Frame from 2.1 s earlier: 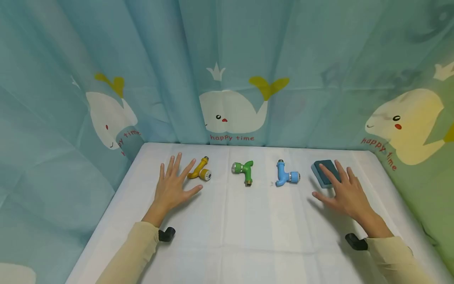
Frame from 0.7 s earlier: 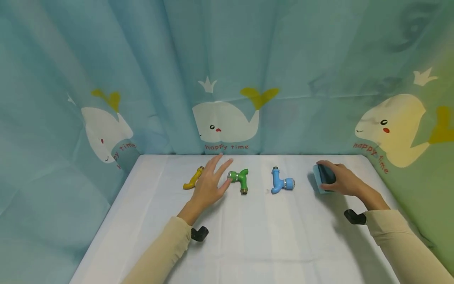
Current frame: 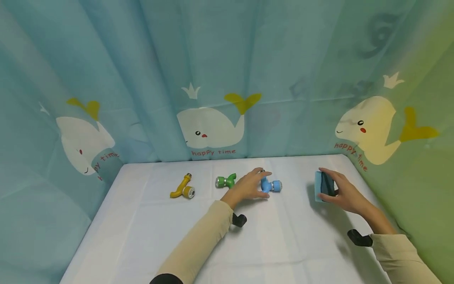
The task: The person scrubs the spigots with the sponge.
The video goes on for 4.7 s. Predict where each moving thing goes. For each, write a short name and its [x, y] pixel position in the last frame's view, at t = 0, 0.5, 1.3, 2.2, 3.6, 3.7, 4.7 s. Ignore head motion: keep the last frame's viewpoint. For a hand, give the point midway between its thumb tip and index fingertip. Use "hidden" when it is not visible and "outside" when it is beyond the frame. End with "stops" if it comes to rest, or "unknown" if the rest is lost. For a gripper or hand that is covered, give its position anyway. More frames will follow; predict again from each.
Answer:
blue spigot: [269, 185] [277, 184] [255, 180] [241, 185] [241, 192] [241, 194] [242, 196]
blue sponge: [323, 186] [322, 187] [322, 188] [304, 192] [258, 196] [254, 196] [255, 189]
left hand: [271, 185] [280, 181] [259, 175] [237, 177] [240, 188] [239, 189] [238, 193]
right hand: [321, 182] [318, 184] [320, 185] [303, 185] [254, 195] [251, 197] [252, 183]

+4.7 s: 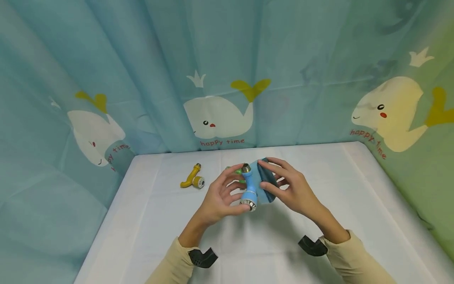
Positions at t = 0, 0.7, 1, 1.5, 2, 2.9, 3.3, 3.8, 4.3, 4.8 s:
blue spigot: [250, 188] [245, 185] [242, 182] [242, 179] [240, 176] [239, 178] [230, 178] [233, 185] [238, 193] [239, 190]
blue sponge: [264, 181] [259, 188] [266, 183] [261, 190] [260, 185] [260, 188] [273, 188] [277, 188] [263, 190] [269, 191]
left hand: [247, 185] [240, 183] [235, 177] [234, 174] [233, 171] [229, 171] [224, 167] [229, 173] [235, 182] [234, 182]
right hand: [261, 174] [254, 188] [258, 184] [257, 187] [252, 184] [253, 185] [268, 183] [272, 184] [259, 185] [264, 186]

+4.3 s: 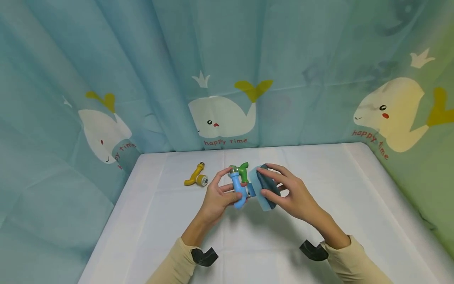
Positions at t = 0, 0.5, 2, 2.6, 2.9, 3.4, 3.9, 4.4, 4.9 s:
blue spigot: [240, 190] [241, 188] [236, 186] [236, 180] [235, 179] [236, 183] [236, 181] [233, 184] [232, 186]
blue sponge: [265, 188] [270, 188] [258, 184] [261, 172] [258, 171] [263, 181] [265, 184] [272, 183] [273, 186]
left hand: [237, 180] [236, 180] [232, 178] [229, 174] [228, 173] [231, 175] [229, 174] [216, 170] [222, 171]
right hand: [261, 182] [265, 183] [256, 179] [254, 175] [250, 175] [260, 172] [264, 175] [271, 175] [271, 178]

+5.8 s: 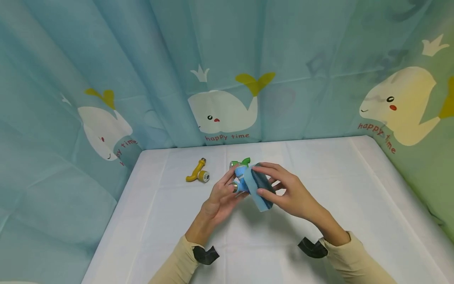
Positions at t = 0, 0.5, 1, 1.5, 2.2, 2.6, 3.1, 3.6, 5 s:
blue sponge: [259, 188] [258, 186] [259, 185] [256, 186] [263, 183] [261, 185] [256, 178] [264, 180] [269, 181]
left hand: [237, 174] [236, 176] [234, 176] [234, 175] [233, 181] [231, 180] [231, 169] [227, 167] [235, 179]
right hand: [256, 182] [250, 185] [250, 185] [251, 182] [255, 177] [254, 177] [246, 178] [255, 177] [264, 178]

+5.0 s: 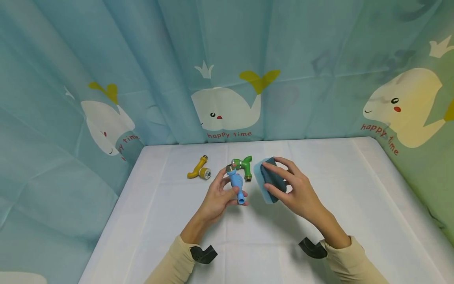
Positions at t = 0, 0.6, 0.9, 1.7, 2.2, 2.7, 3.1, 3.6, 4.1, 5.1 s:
blue spigot: [237, 184] [241, 192] [242, 192] [242, 192] [239, 186] [239, 180] [238, 179] [235, 178] [232, 175] [233, 173]
blue sponge: [271, 180] [263, 177] [263, 179] [267, 177] [257, 173] [257, 184] [256, 187] [254, 187] [253, 191] [258, 191]
left hand: [237, 177] [245, 188] [245, 187] [245, 190] [241, 178] [237, 173] [237, 174] [232, 175] stops
right hand: [266, 177] [255, 173] [256, 173] [257, 173] [251, 173] [251, 186] [248, 186] [244, 186] [244, 191] [249, 187]

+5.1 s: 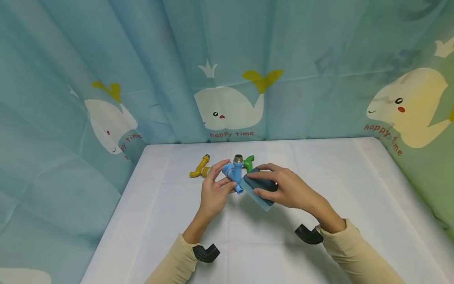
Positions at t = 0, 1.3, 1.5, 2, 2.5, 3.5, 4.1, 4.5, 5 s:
blue spigot: [236, 173] [233, 167] [231, 170] [235, 172] [237, 176] [238, 173] [264, 174] [285, 167] [294, 165]
blue sponge: [260, 190] [250, 183] [253, 183] [259, 181] [263, 182] [264, 182] [295, 181] [335, 181] [349, 191]
left hand: [233, 173] [234, 172] [236, 176] [236, 180] [235, 181] [238, 180] [262, 179] [282, 171] [293, 167]
right hand: [252, 187] [241, 190] [243, 188] [252, 181] [253, 181] [257, 177] [293, 173] [336, 174] [350, 183]

